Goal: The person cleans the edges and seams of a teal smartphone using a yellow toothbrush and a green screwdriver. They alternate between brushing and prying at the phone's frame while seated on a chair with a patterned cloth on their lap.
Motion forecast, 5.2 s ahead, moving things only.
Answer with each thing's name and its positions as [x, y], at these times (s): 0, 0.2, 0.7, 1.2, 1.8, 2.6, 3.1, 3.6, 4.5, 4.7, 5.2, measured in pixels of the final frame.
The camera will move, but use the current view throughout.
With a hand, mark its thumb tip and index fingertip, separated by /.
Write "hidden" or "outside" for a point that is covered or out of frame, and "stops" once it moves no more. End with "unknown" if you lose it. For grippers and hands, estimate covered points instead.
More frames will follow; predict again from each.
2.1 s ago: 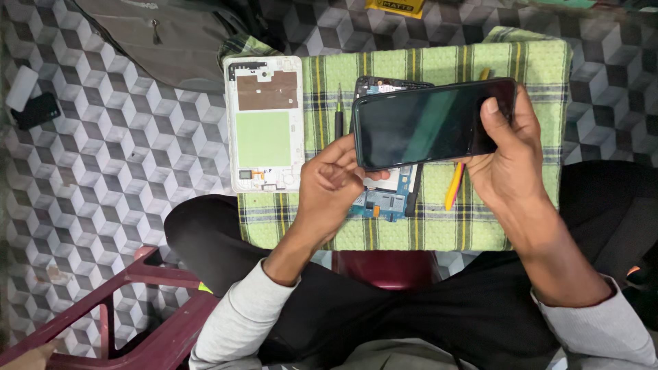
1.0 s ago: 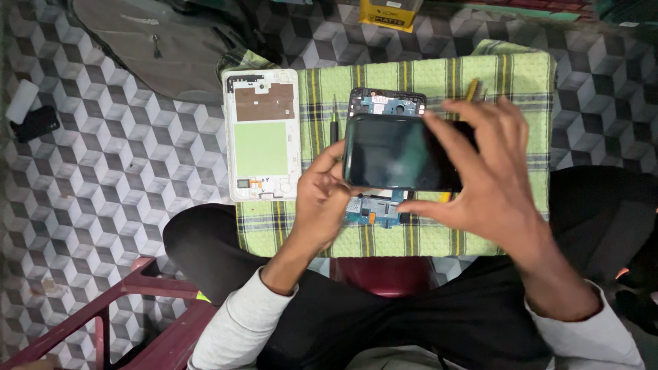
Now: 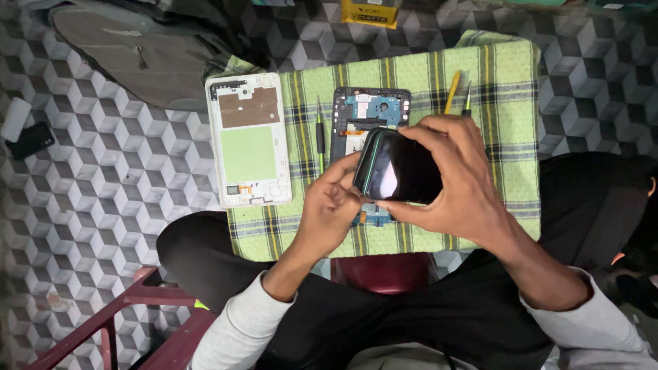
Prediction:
teal smartphone: [406, 168] [407, 166] [461, 166] [550, 119] [515, 112] [564, 77] [616, 56] [512, 135] [582, 209] [550, 183] [533, 179]
black phone case: [366, 164] [363, 159] [383, 157] [387, 154] [232, 121] [254, 143] [277, 122] stops
yellow and pink toothbrush: [449, 106] [449, 106] [449, 106] [449, 106] [449, 106] [449, 106] [449, 106] [472, 113] [401, 111] [456, 159] [426, 184]
left hand: [364, 182]/[369, 148] [364, 183]/[366, 147] [336, 165]/[342, 150] [333, 162]/[338, 151] [222, 167]/[210, 158] [250, 211]/[221, 191] [381, 192]/[381, 174] [443, 131]/[426, 136] [340, 161]/[329, 138] [374, 193]/[373, 176] [358, 224]/[370, 204]
right hand: [384, 203]/[405, 129] [385, 203]/[404, 130] [457, 217]/[476, 112] [651, 120]/[538, 74] [594, 100]/[499, 82] [653, 69]/[569, 41] [569, 84]/[590, 2] [492, 148]/[511, 78] [604, 229]/[485, 154] [567, 198]/[474, 137] [588, 199]/[466, 132]

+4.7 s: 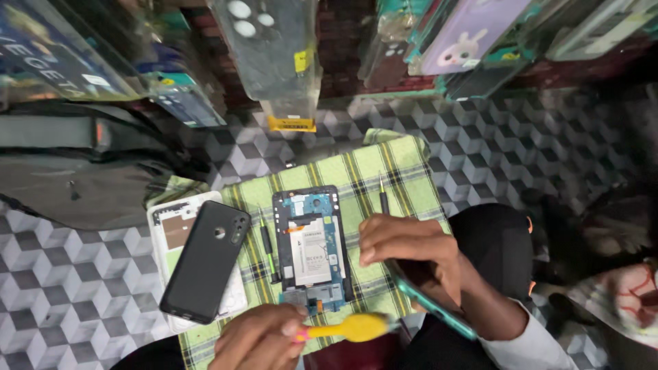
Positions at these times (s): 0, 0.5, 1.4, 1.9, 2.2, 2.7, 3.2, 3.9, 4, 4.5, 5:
teal smartphone: [428, 293] [421, 284] [407, 286] [406, 282] stops
yellow and pink toothbrush: [321, 332] [327, 334] [314, 323] [321, 330] [323, 330] [320, 323] [311, 330] [335, 329] stops
left hand: [305, 322]/[297, 311] [306, 345]/[306, 330] [300, 344]/[298, 320] [296, 352]/[294, 333] [296, 364]/[297, 337] [300, 352]/[300, 330] [287, 343]/[287, 333] [312, 346]/[315, 333] [310, 346]/[315, 331] [309, 346]/[314, 328] [305, 341]/[313, 327]
right hand: [436, 312]/[370, 257] [458, 302]/[367, 246] [447, 310]/[365, 242] [435, 310]/[367, 234] [442, 307]/[364, 234] [439, 310]/[363, 231] [440, 308]/[364, 232] [442, 312]/[365, 234] [443, 311]/[365, 234] [439, 311]/[362, 233] [417, 302]/[361, 230]

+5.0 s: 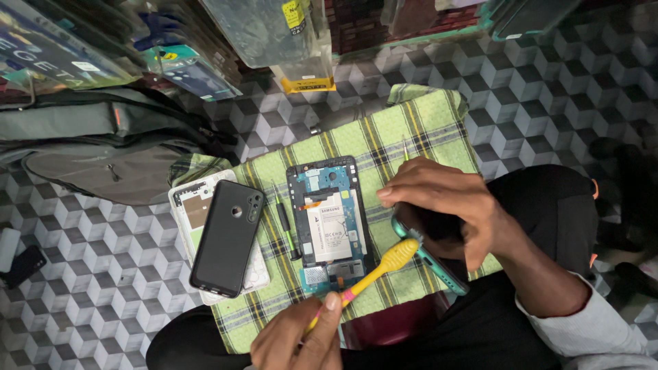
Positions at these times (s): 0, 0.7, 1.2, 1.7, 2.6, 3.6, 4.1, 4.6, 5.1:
teal smartphone: [432, 244] [434, 241] [428, 240] [425, 240] [430, 245] [418, 243] [420, 240] [422, 234] [419, 232]
yellow and pink toothbrush: [358, 289] [340, 299] [346, 296] [343, 294] [337, 290] [345, 301] [344, 298] [385, 320] [341, 311]
left hand: [325, 302]/[333, 289] [314, 321]/[317, 304] [320, 322]/[321, 302] [313, 324]/[317, 300] [306, 309]/[309, 294] [321, 324]/[323, 298] [318, 328]/[321, 304] [347, 335]/[345, 319] [311, 339]/[313, 318]
right hand: [451, 267]/[386, 190] [482, 278]/[393, 187] [448, 265]/[386, 187] [403, 238]/[382, 189] [472, 278]/[388, 193] [428, 267]/[379, 195] [396, 230]/[379, 189] [420, 256]/[383, 181] [463, 268]/[381, 181]

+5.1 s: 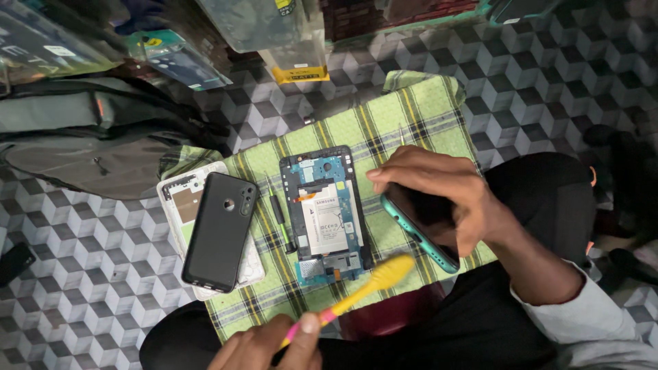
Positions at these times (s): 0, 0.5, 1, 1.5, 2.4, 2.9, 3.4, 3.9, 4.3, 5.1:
teal smartphone: [421, 223] [414, 222] [412, 222] [409, 229] [424, 270] [420, 268] [426, 270] [426, 269] stops
yellow and pink toothbrush: [341, 306] [353, 305] [349, 301] [332, 298] [347, 295] [338, 293] [353, 302] stops
left hand: [311, 335]/[312, 315] [315, 338]/[325, 318] [325, 338]/[326, 316] [304, 301]/[306, 279] [300, 315]/[321, 282] [293, 304]/[313, 270] [309, 318]/[325, 293] [307, 314]/[325, 290] [302, 313]/[321, 289] [309, 313]/[325, 293]
right hand: [468, 260]/[380, 171] [463, 260]/[377, 172] [461, 261]/[376, 174] [420, 251]/[363, 205] [459, 274]/[382, 271] [458, 273]/[392, 276] [462, 275]/[383, 277] [461, 274]/[383, 273] [455, 275]/[377, 274] [455, 281]/[376, 278]

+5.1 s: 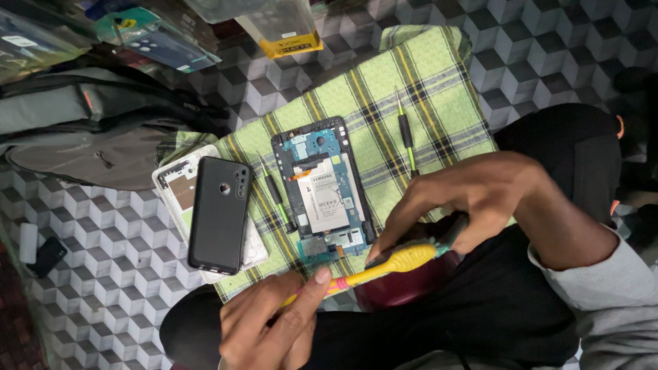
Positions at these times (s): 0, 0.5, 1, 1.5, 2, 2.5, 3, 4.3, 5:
teal smartphone: [426, 238] [424, 239] [416, 249] [425, 247] [422, 244] [418, 210] [443, 171] [428, 185] [443, 188]
yellow and pink toothbrush: [357, 279] [339, 283] [352, 296] [361, 287] [346, 290] [303, 256] [333, 244] [380, 260] [357, 268]
left hand: [310, 291]/[322, 272] [300, 301]/[314, 273] [309, 298]/[318, 286] [312, 294]/[325, 277] [306, 299]/[318, 279] [273, 273]/[267, 257] [313, 266]/[315, 234] [347, 303]/[360, 270] [323, 299]/[335, 271]
right hand: [458, 255]/[379, 253] [455, 249]/[383, 244] [461, 257]/[378, 257] [465, 250]/[381, 252] [462, 247]/[385, 244] [450, 232]/[365, 195] [411, 162]/[403, 104] [406, 153]/[402, 119] [413, 162]/[407, 119]

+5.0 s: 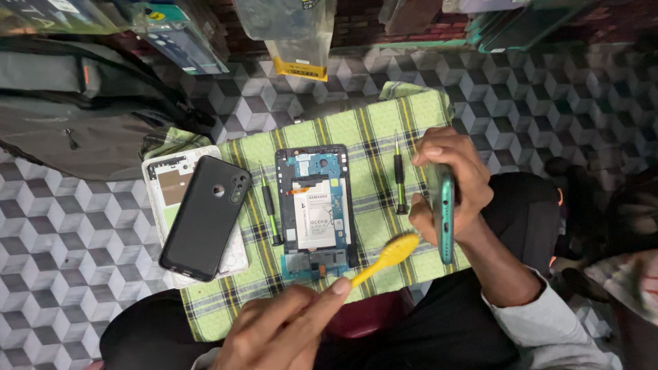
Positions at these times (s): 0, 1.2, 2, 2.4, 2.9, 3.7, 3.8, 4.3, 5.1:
teal smartphone: [444, 214] [417, 217] [411, 197] [403, 202] [477, 147] [415, 210] [415, 222] [440, 269] [413, 274]
yellow and pink toothbrush: [358, 279] [353, 285] [346, 272] [343, 269] [304, 237] [315, 234] stops
green and black screwdriver: [268, 205] [268, 205] [268, 205] [268, 205] [268, 205] [268, 205] [268, 205] [293, 250] [353, 364]
left hand: [316, 309]/[338, 279] [301, 324]/[334, 291] [332, 309]/[332, 273] [328, 307]/[331, 270] [282, 295]/[281, 248] [286, 248]/[277, 231] [275, 231]/[262, 216] [262, 223]/[261, 200] outside
right hand: [416, 190]/[427, 150] [393, 212]/[401, 157] [398, 184]/[431, 135] [398, 188]/[422, 142] [431, 165]/[466, 116] [400, 202]/[390, 158] [390, 217]/[389, 172] [410, 272]/[393, 215] [395, 259]/[376, 224]

